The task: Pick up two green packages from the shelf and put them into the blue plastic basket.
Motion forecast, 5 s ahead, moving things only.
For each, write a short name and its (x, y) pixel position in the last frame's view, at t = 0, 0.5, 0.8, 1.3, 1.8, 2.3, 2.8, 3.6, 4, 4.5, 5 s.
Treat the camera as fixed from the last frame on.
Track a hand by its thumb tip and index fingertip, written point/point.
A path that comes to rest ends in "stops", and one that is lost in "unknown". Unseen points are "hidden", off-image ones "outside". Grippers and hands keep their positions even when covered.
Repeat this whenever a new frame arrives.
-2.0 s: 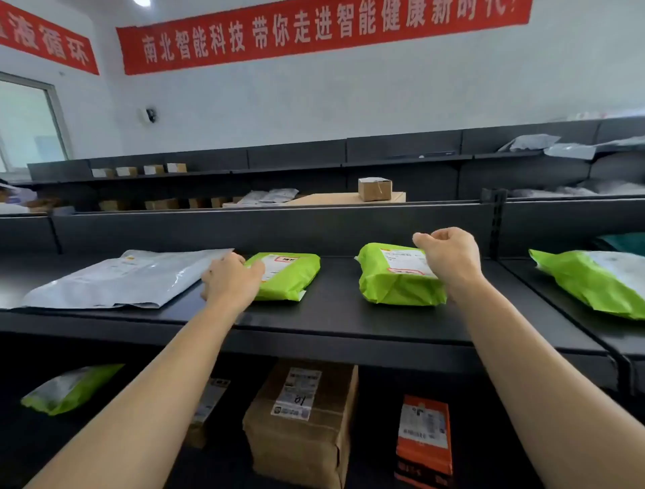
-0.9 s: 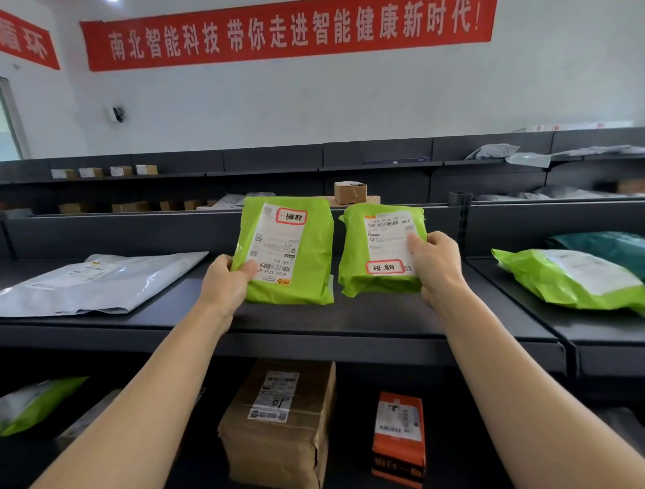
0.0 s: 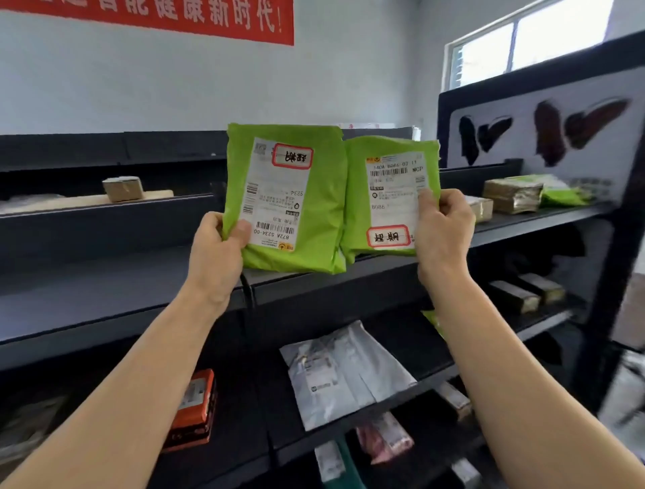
flat green mailer package: (286, 199) (478, 200) (591, 238) outside outside outside outside outside outside outside outside
plump green mailer package: (391, 197) (639, 214) outside outside outside outside outside outside outside outside outside
left hand: (241, 217)/(243, 220) (427, 215)/(424, 217) (520, 248)/(520, 246) outside outside outside outside outside outside outside outside
right hand: (428, 187)/(423, 200) outside outside outside outside outside outside outside outside outside outside

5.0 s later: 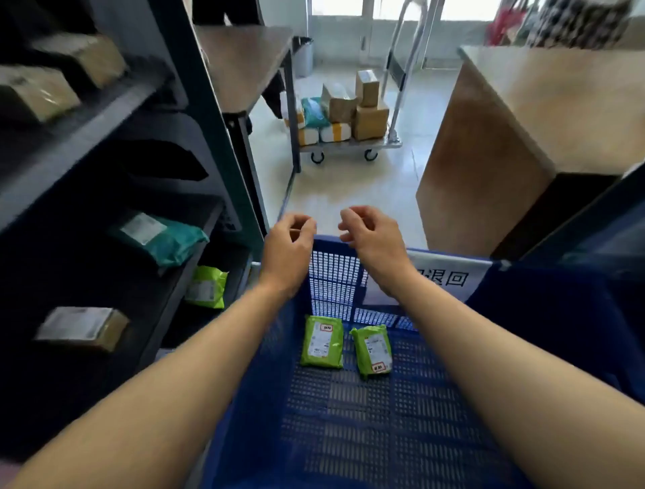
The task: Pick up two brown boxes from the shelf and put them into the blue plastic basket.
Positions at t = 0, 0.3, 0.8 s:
left hand: (313, 217)/(317, 223) outside unknown
right hand: (343, 210)/(338, 214) outside unknown

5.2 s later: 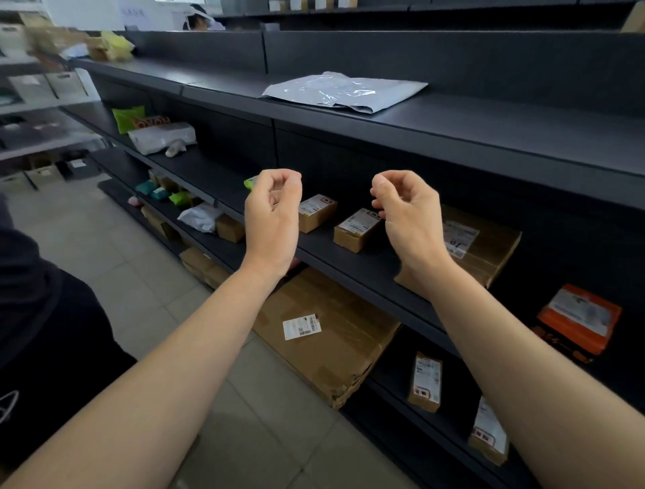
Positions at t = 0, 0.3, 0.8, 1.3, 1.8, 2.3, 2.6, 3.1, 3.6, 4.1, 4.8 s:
small brown box: (315, 212) (315, 212) (315, 212) (315, 207) (316, 213) (306, 212) (301, 212) (277, 213) (263, 191) (364, 190) hidden
small brown box: (358, 229) (358, 229) (358, 229) (358, 224) (362, 231) (354, 229) (345, 230) (328, 214) (324, 195) (445, 217) hidden
left hand: (294, 177)/(303, 179) (287, 173)/(292, 174) (297, 174)/(299, 173) (317, 209)/(302, 195) (317, 219)/(299, 209) (308, 225)/(289, 210) (306, 225)/(285, 213) (289, 229)/(259, 219) (279, 224)/(242, 201) (376, 248)/(334, 197) unknown
right hand: (378, 177)/(373, 173) (350, 176)/(350, 173) (333, 182)/(355, 184) (333, 214)/(375, 214) (339, 225)/(372, 236) (329, 232)/(368, 234) (328, 229)/(362, 234) (311, 227)/(338, 223) (304, 217)/(337, 203) (406, 253)/(482, 230) unknown

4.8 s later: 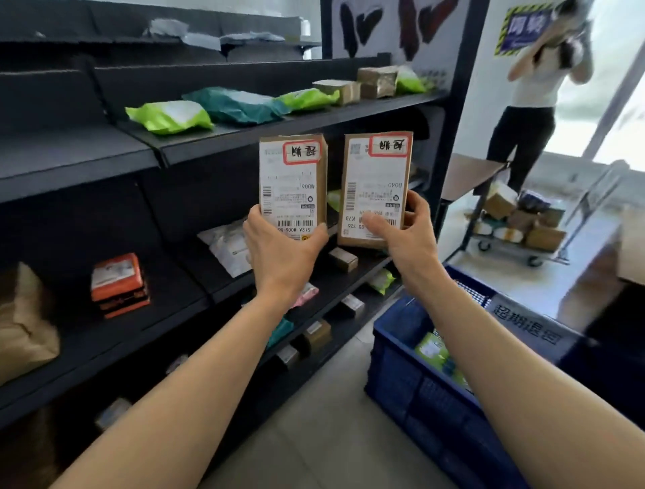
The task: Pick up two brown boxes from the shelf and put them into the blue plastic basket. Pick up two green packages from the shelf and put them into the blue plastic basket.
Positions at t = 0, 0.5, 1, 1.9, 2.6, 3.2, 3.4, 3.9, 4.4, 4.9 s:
small brown box: (293, 188) (500, 192) (574, 205) (571, 309) (503, 385) (498, 393) (499, 393) (510, 379) stops
small brown box: (375, 189) (592, 209) outside (613, 325) (531, 402) (522, 407) (523, 406) (536, 381) stops
left hand: (325, 226)/(268, 202) (526, 226)/(471, 204) (586, 235)/(546, 213) (581, 329)/(550, 309) (513, 400)/(489, 382) (500, 403)/(484, 388) (498, 400)/(485, 386) (523, 361)/(520, 361) (589, 266)/(588, 267) outside
right hand: (364, 217)/(398, 191) (569, 230)/(612, 219) (625, 240)/outside (602, 334)/(630, 336) (526, 408)/(539, 416) (514, 420)/(519, 421) (522, 421)/(529, 423) (533, 371)/(529, 373) (610, 263)/(597, 267) outside

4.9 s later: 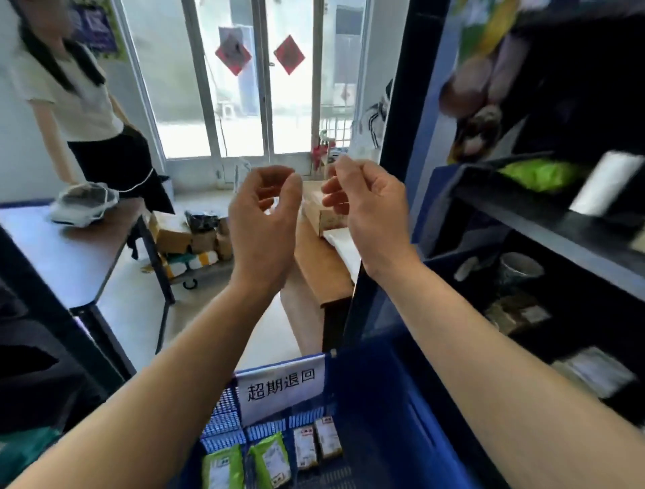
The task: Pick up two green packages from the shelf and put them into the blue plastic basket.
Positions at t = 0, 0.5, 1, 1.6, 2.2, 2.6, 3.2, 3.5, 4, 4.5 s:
left hand: (295, 173)/(298, 172) outside unknown
right hand: (343, 158)/(326, 177) outside unknown

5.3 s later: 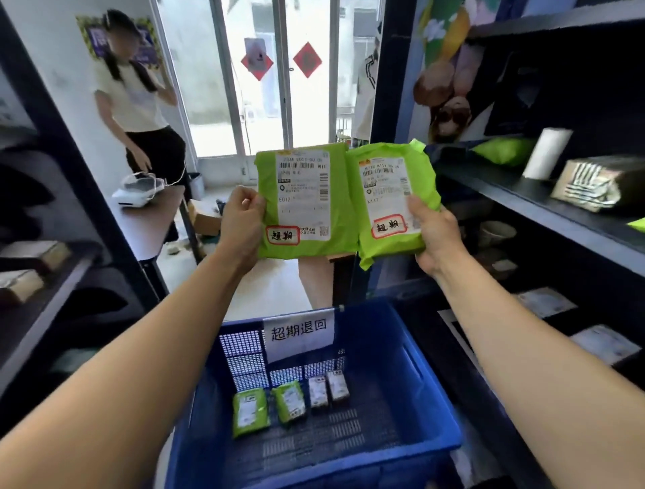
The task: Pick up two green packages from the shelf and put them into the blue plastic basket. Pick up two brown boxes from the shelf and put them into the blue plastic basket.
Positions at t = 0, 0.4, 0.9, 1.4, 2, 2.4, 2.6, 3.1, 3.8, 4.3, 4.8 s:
flat green mailer package: (305, 202) (285, 211) (269, 227) (239, 321) (249, 426) (250, 445) (247, 447) (241, 457) stops
plump green mailer package: (393, 202) (351, 205) (321, 216) (276, 311) (275, 409) (272, 425) (271, 427) (271, 428) (271, 428) (271, 428) hidden
left hand: (260, 195)/(261, 202) (238, 212)/(241, 216) (223, 236)/(227, 240) (212, 323)/(213, 325) (229, 424)/(230, 425) (230, 447)/(232, 447) (226, 452)/(229, 452) (229, 439)/(229, 437) (239, 342)/(241, 342) (146, 254)/(151, 251) outside
right hand: (405, 199)/(405, 195) (358, 207)/(357, 204) (325, 220)/(323, 215) (293, 313)/(299, 308) (294, 410)/(294, 408) (290, 439)/(289, 437) (290, 449)/(288, 448) (289, 432)/(293, 430) (241, 339)/(242, 347) (154, 232)/(154, 241) outside

